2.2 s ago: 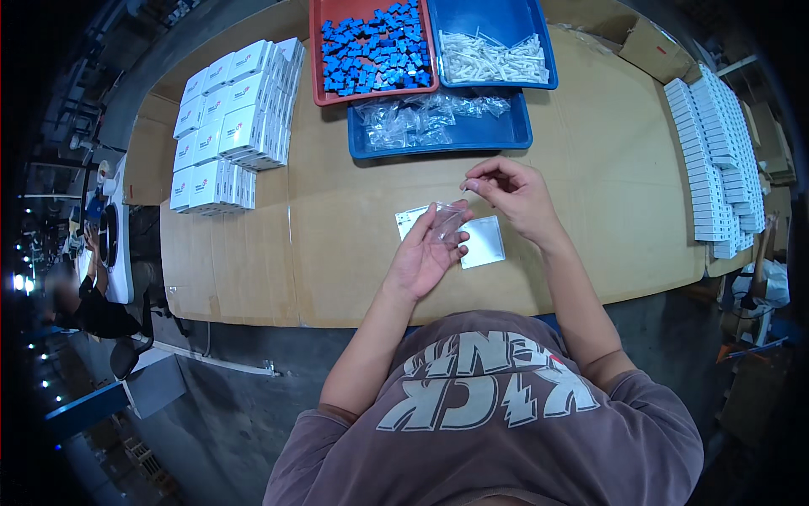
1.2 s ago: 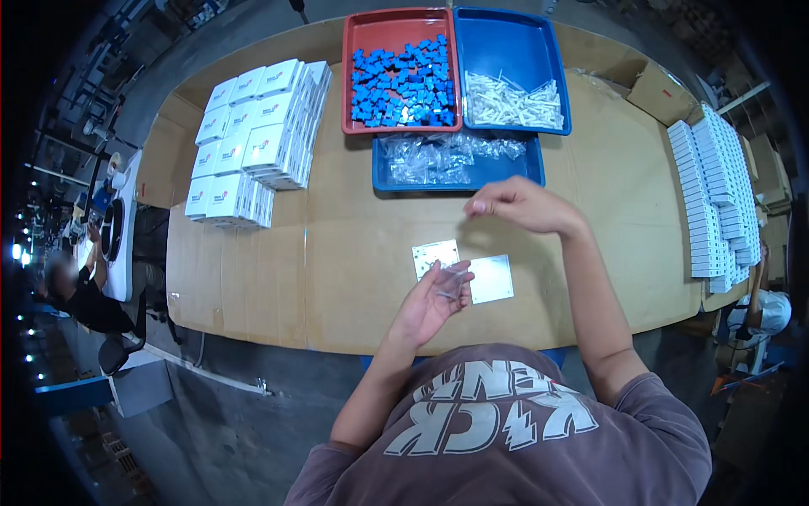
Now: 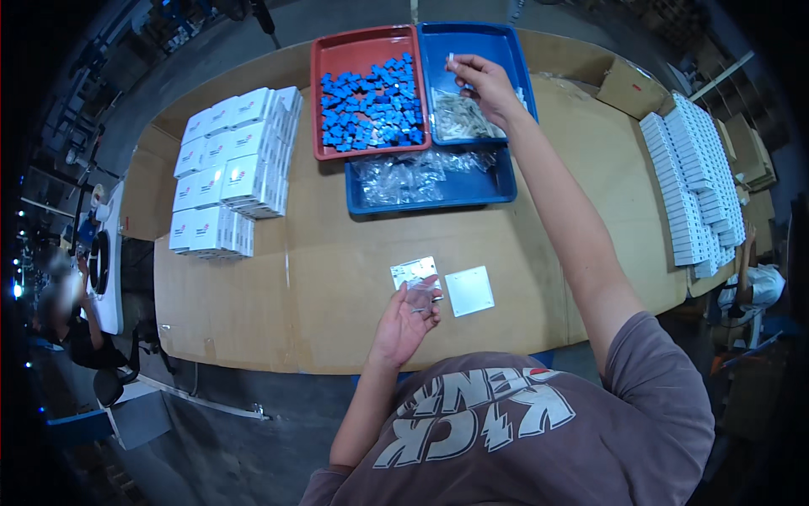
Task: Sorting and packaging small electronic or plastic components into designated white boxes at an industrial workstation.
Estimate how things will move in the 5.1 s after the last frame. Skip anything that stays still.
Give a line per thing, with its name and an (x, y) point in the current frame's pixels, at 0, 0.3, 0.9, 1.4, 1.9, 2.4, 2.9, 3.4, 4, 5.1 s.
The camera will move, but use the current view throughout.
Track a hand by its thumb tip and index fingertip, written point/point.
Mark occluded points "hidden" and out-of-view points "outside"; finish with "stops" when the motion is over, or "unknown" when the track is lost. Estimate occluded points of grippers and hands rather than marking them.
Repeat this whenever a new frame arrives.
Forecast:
small clear plastic bag: (420, 301) (424, 281) (439, 273) (437, 282) (440, 283) (443, 277) (440, 290) (437, 290) (434, 291) (446, 286)
white plastic wall plug: (450, 58) (462, 136) (443, 259) (441, 286) (440, 292) (439, 291) (439, 301) (436, 300) (433, 300) hidden
white plastic wall plug: hidden hidden hidden hidden hidden hidden hidden hidden (472, 77) (438, 274)
left hand: (401, 284)/(432, 279) (403, 265)/(436, 258) (422, 260)/(451, 262) (422, 267)/(447, 269) (423, 268)/(448, 266) (425, 270)/(450, 268) (423, 276)/(451, 276) unknown
right hand: (449, 68)/(446, 67) (460, 142)/(458, 132) (453, 258)/(450, 253) (443, 268)/(436, 272) (439, 268)/(435, 279) (442, 252)/(435, 266) (471, 88)/(463, 81) (463, 94)/(457, 91) (482, 77)/(477, 75) (456, 278)/(445, 277)

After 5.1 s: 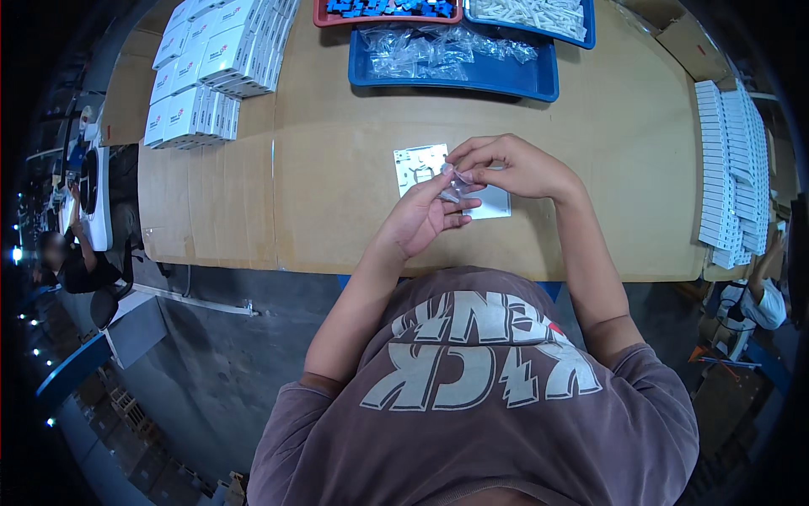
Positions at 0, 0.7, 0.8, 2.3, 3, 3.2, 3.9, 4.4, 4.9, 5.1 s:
white plastic wall plug: hidden hidden hidden outside (462, 157) (464, 161) hidden hidden hidden hidden
left hand: (443, 168)/(468, 175) (431, 167)/(463, 173) (427, 166)/(461, 172) (425, 173)/(460, 178) (427, 162)/(459, 167) (438, 164)/(467, 168) (436, 170)/(459, 173) (435, 168)/(459, 172) (427, 165)/(460, 170) (424, 168)/(457, 172)
right hand: (470, 178)/(457, 174) (461, 163)/(449, 170) (462, 155)/(449, 163) outside (471, 152)/(470, 145) (474, 160)/(472, 152) (462, 178)/(451, 176) (453, 172)/(442, 177) (535, 18)/(531, 12) (534, 22)/(539, 19)

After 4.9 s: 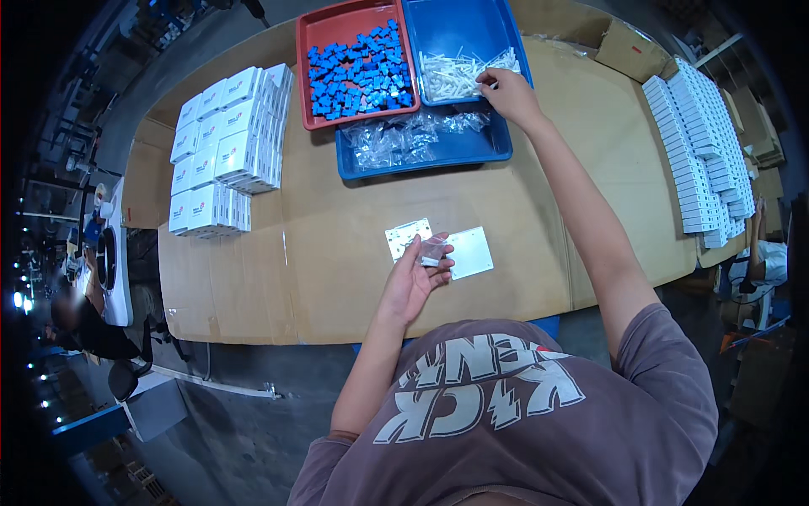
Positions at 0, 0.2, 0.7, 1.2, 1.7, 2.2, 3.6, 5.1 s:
small clear plastic bag: (431, 253) (428, 253) (430, 254) (422, 253) (432, 240) (437, 242) (434, 222) (431, 230)
thin white plastic stick: hidden hidden (479, 77) (483, 48) (447, 208) (436, 230) hidden hidden
left hand: (413, 238)/(442, 237) (411, 241)/(440, 239) (413, 241)/(440, 239) (401, 245)/(430, 238) (407, 228)/(439, 223) (418, 229)/(442, 228) (431, 229)/(438, 227) (420, 228)/(421, 223)
right hand: (480, 86)/(476, 81) (482, 89)/(485, 85) (481, 87)/(478, 82) (487, 56)/(482, 56) (466, 206)/(461, 202) (445, 224)/(441, 223) (438, 217)/(437, 198) (439, 219)/(435, 216)

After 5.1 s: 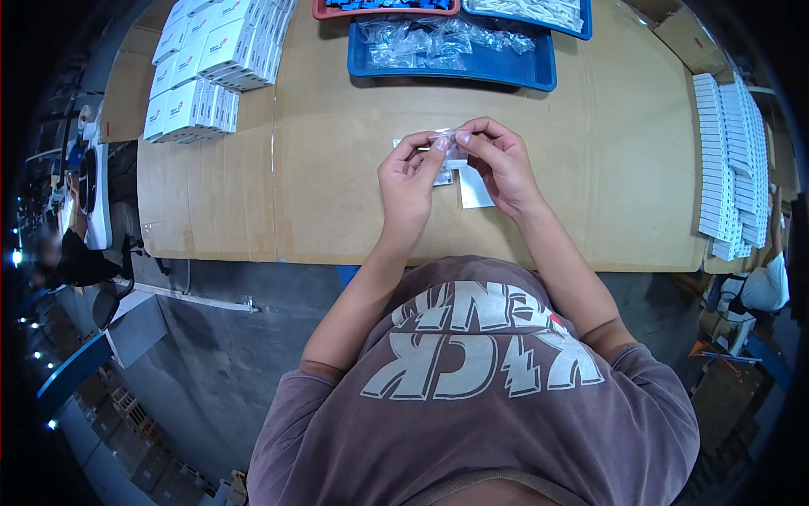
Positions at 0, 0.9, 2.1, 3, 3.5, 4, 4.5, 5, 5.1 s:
small clear plastic bag: (451, 148) (448, 154) (459, 148) (449, 153) (456, 151) (447, 156) (442, 145) (435, 138) (432, 138)
left hand: (439, 143)/(440, 138) (438, 144)/(438, 138) (442, 146)/(443, 143) (439, 147)/(439, 141) (428, 146)/(436, 145) (434, 159)/(428, 146) (429, 154)/(426, 139) stops
right hand: (464, 137)/(459, 133) (452, 143)/(443, 139) (476, 135)/(463, 134) (458, 146)/(453, 142) (480, 144)/(473, 139) (451, 168)/(449, 146) (455, 146)/(452, 128) (456, 139)/(449, 121) (455, 138)/(447, 123)

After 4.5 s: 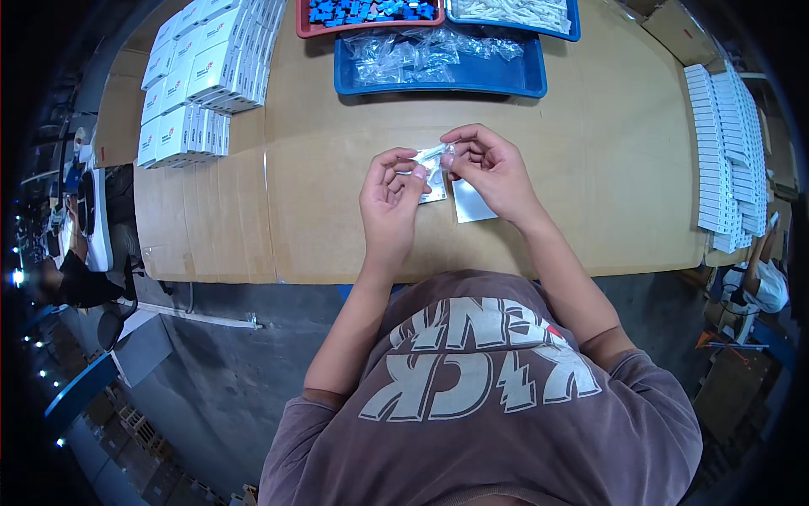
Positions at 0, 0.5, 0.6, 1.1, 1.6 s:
small clear plastic bag: (432, 161) (425, 154) (423, 154) (424, 158) (419, 175)
left hand: (420, 171)/(417, 155) (423, 172)/(416, 150) (420, 174)/(415, 156) (420, 177)/(418, 157) (405, 187)/(404, 172)
right hand: (446, 161)/(442, 142) (447, 154)/(438, 135) (445, 153)/(437, 138) (444, 161)/(438, 144) (435, 175)/(431, 162)

